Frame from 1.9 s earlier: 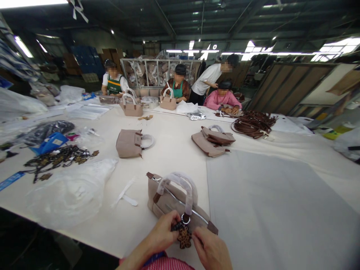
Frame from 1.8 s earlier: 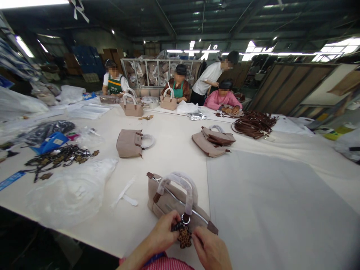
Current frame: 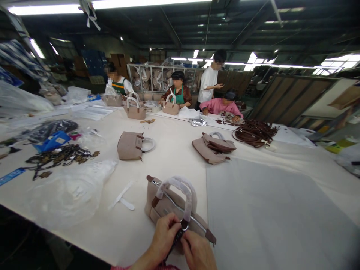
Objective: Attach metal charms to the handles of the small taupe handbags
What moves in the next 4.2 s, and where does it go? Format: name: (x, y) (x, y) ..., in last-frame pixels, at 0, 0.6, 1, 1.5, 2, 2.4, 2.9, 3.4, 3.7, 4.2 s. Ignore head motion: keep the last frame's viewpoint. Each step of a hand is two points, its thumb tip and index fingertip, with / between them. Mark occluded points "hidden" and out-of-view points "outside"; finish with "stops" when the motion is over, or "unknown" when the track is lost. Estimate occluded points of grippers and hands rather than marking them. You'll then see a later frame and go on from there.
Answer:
small taupe handbag with wrapped handles: (174, 209) (173, 209) (172, 212) (172, 213) (172, 213) (172, 212) (172, 214) (173, 216) stops
leopard bear charm with metal ring and cord: (181, 233) (182, 238) (179, 239) (180, 240) (182, 244) (182, 242) (182, 244) (182, 244) stops
left hand: (180, 226)/(180, 229) (177, 219)/(174, 224) (177, 225)/(176, 226) (181, 226)/(178, 227) (182, 233)/(182, 237) (185, 230)/(179, 235) (183, 233)/(179, 235) (182, 237)/(180, 229) stops
right hand: (185, 238)/(181, 244) (192, 226)/(190, 215) (184, 221)/(181, 223) (184, 221)/(182, 224) (184, 222)/(182, 225) (185, 220)/(182, 220) (184, 224)/(182, 225) (186, 222)/(183, 223) (185, 226)/(183, 224) (185, 227)/(182, 225)

